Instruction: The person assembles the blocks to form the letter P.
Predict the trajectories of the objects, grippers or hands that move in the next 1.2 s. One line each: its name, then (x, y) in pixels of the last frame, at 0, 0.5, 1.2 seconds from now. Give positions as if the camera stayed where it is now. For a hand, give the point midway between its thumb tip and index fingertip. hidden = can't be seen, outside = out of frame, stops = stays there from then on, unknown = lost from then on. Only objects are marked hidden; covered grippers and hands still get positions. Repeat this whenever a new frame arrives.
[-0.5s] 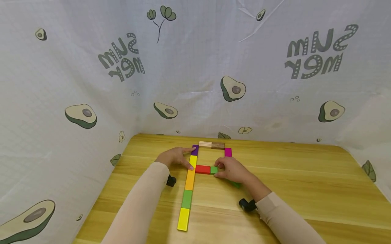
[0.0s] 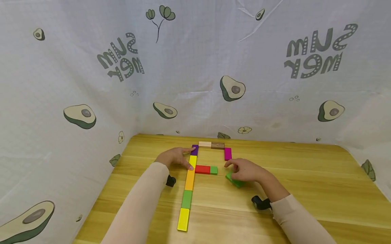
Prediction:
long green rectangular block: (234, 180) (235, 179) (225, 167)
right hand: (235, 175) (243, 183) (234, 170)

